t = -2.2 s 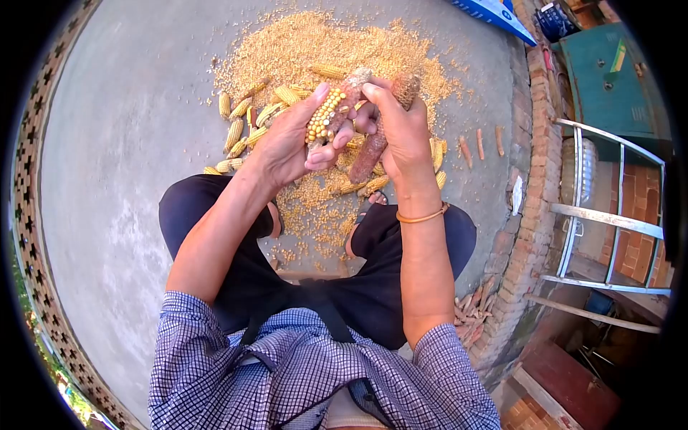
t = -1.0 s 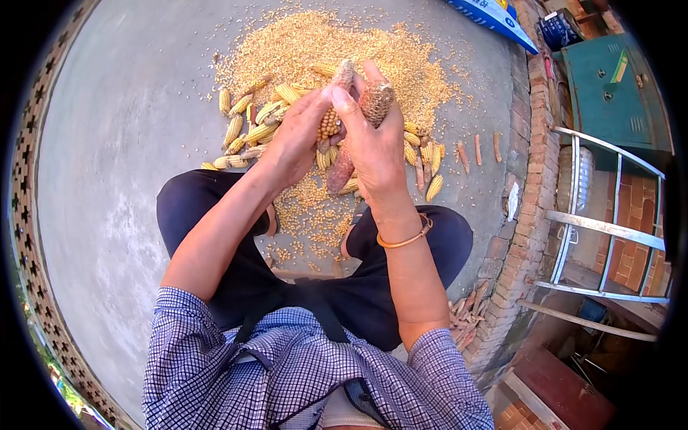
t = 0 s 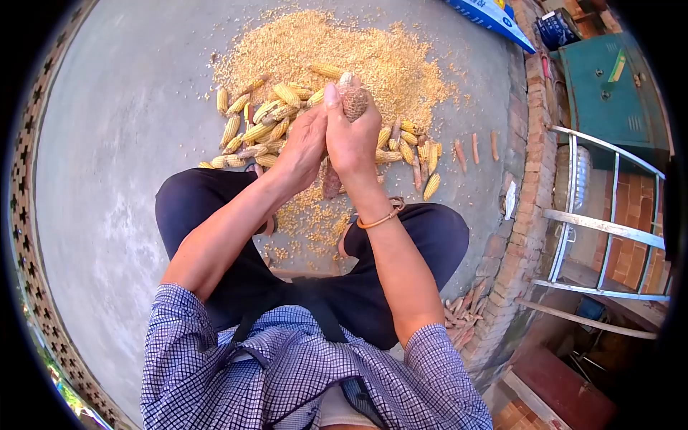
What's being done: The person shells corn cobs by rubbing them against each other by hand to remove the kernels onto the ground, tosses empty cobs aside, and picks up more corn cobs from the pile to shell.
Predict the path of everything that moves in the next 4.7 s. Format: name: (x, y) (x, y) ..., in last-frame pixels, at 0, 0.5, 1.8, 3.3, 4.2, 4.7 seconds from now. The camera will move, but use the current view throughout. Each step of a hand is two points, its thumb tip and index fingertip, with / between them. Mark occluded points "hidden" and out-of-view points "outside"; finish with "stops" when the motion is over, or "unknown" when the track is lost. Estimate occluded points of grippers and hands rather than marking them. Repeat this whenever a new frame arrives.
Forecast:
partly shelled corn cob: (340, 97) (341, 116) (338, 101) (351, 114) (307, 97) (310, 99)
bare reddish corn cob: (346, 134) (363, 126) (358, 134) (373, 141) (343, 165) (328, 164)
left hand: (328, 99)/(352, 106) (336, 98)/(356, 102) (338, 108)/(354, 115) (344, 94)/(367, 111) (289, 50)/(328, 58) (298, 61)/(330, 52)
right hand: (327, 88)/(343, 84) (345, 80)/(358, 89) (350, 84)/(368, 90) (357, 83)/(359, 82) (307, 130)/(313, 132) (292, 137)/(298, 129)

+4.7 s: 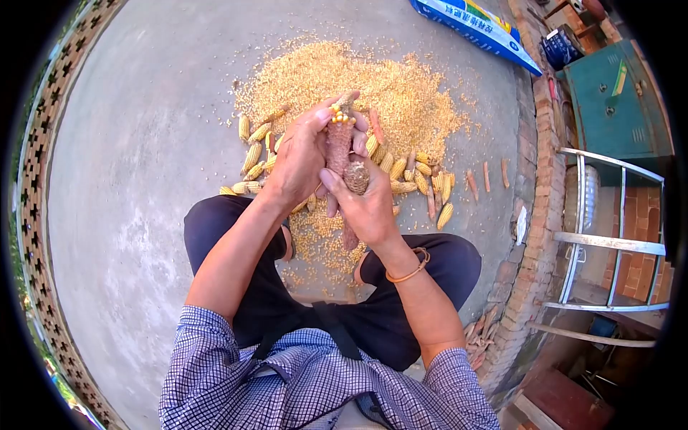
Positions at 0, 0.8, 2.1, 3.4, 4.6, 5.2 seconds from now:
bare reddish corn cob: (354, 199) (348, 191) (359, 185) (353, 184) (353, 187) (363, 181)
left hand: (330, 106)/(356, 96) (329, 110)/(357, 97) (321, 101)/(357, 101) (337, 114)/(360, 108) (329, 109)/(355, 95) (336, 118)/(357, 96)
right hand: (322, 174)/(327, 167) (320, 174)/(323, 167) (325, 170)/(334, 165) (323, 170)/(339, 160) (329, 173)/(341, 160) (334, 166)/(346, 146)

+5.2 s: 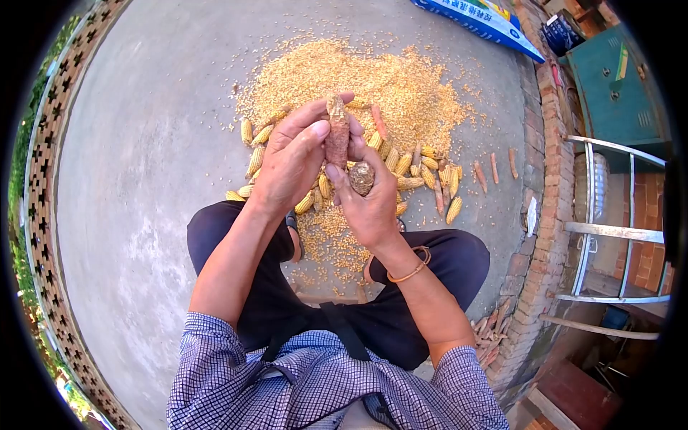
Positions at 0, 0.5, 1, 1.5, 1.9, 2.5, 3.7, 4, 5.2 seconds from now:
partly shelled corn cob: (338, 134) (333, 135) (427, 117) hidden hidden hidden hidden hidden hidden
bare reddish corn cob: (361, 183) (355, 197) (443, 191) hidden hidden hidden (416, 202) (430, 152) (406, 169)
yellow ear of corn: (400, 209) (400, 209) (400, 209) (400, 209) (400, 209) (400, 209) (398, 187) (392, 131) (356, 123)
left hand: (326, 121)/(348, 95) (332, 126)/(338, 100) (316, 123)/(332, 109) (332, 127)/(340, 100) (427, 284)/(456, 269) (330, 138)/(345, 123) (360, 159)/(369, 149) (377, 150)/(370, 125) (301, 115)/(333, 105)
right hand: (330, 169)/(342, 147) (330, 169)/(334, 153) (440, 127)/(432, 122) (498, 339)/(493, 342) (428, 275)/(432, 273) (401, 214)/(405, 216) (406, 182)/(407, 179) (397, 124)/(400, 115) (384, 144)/(390, 113)

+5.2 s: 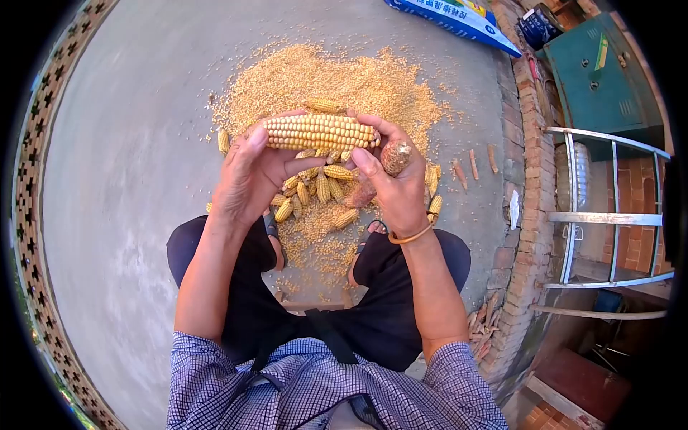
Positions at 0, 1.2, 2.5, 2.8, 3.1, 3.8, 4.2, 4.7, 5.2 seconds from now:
bare reddish corn cob: (378, 174) (384, 172) (396, 167) (394, 174) (406, 179) (406, 178) (395, 182) (392, 163) (369, 170)
yellow ear of corn: (320, 133) (339, 155) (360, 173) (357, 170) (360, 171) (360, 171) (355, 168) (354, 170) (344, 160)
left hand: (269, 127)/(301, 114) (319, 160)/(347, 172) (334, 168)/(358, 204) (339, 171)/(357, 188) (346, 178)/(365, 178) (348, 182)/(362, 172) (345, 172)/(359, 177) (353, 182)/(350, 172) (337, 167)/(330, 164)
right hand: (354, 150)/(360, 118) (372, 145)/(368, 113) (394, 126)/(378, 143) (385, 131)/(369, 133) (388, 142)/(380, 130) (384, 146)/(381, 135) (389, 149)/(381, 130) (369, 127)/(366, 139) (368, 118)/(355, 126)

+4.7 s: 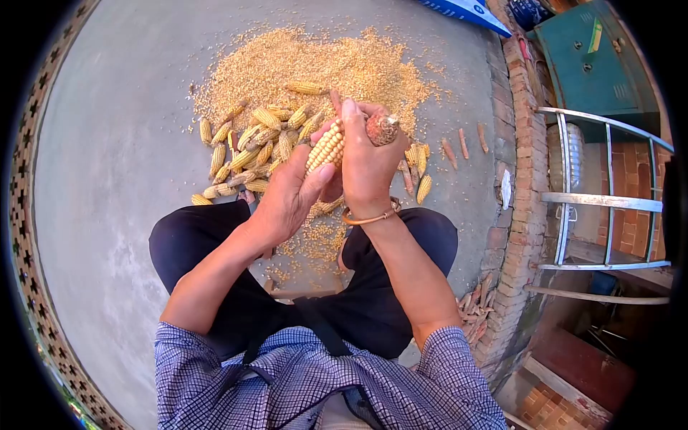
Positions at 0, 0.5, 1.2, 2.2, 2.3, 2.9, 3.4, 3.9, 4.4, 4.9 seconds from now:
bare reddish corn cob: (371, 142) (345, 150) (344, 149) (350, 142) (343, 147) (347, 144) (351, 146) (340, 144) (340, 142) (349, 135)
yellow ear of corn: (327, 150) (318, 140) (318, 137) (307, 141) (312, 141) (314, 140) (323, 147) (316, 132) (316, 131) (321, 139)
left hand: (330, 164)/(328, 154) (312, 149)/(307, 146) (321, 152)/(317, 141) (288, 128)/(320, 156) (299, 131)/(318, 151) (294, 128)/(318, 125) (313, 139)/(326, 128) (315, 140)/(298, 143) (312, 139)/(309, 145) (321, 137)/(331, 141)
right hand: (344, 105)/(342, 117) (342, 94)/(328, 104) (347, 94)/(329, 95) (349, 92)/(326, 94) (344, 99)/(324, 89) (340, 94)/(326, 98) (343, 99)/(340, 107) (341, 89)/(328, 94) (345, 89)/(324, 94) (336, 94)/(339, 101)

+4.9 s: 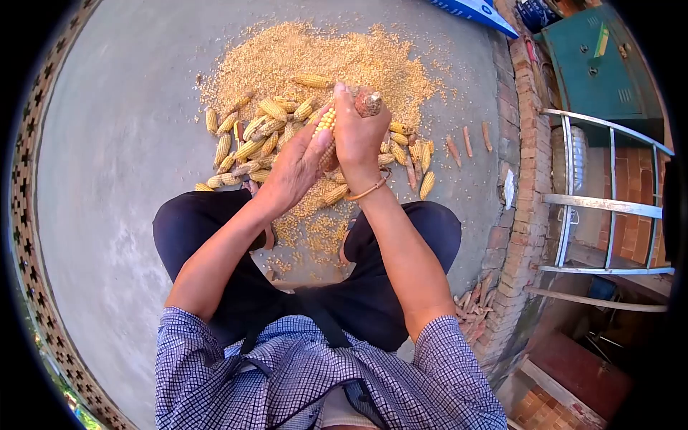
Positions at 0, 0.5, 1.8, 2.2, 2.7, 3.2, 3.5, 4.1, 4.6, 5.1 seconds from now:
bare reddish corn cob: (355, 124) (339, 138) (354, 120) (352, 121) (343, 124) (351, 132) (341, 126) (336, 152) (337, 138) (353, 127)
yellow ear of corn: (327, 127) (321, 117) (326, 126) (323, 121) (314, 120) (328, 121) (320, 118) (324, 123) (316, 119) (328, 128)
left hand: (327, 123)/(337, 129) (304, 113)/(316, 113) (313, 118)/(327, 109) (324, 131)/(319, 116) (304, 108)/(324, 133) (328, 126)/(330, 108) (305, 108)/(326, 136) (327, 132)/(325, 115) (306, 116)/(316, 128) (324, 128)/(330, 145)
right hand: (343, 83)/(345, 91) (338, 85)/(322, 85) (339, 82)/(337, 96) (328, 90)/(326, 89) (334, 80)/(329, 94) (340, 87)/(339, 95) (336, 78)/(330, 98) (331, 97)/(335, 95) (335, 81)/(327, 85) (342, 90)/(338, 101)

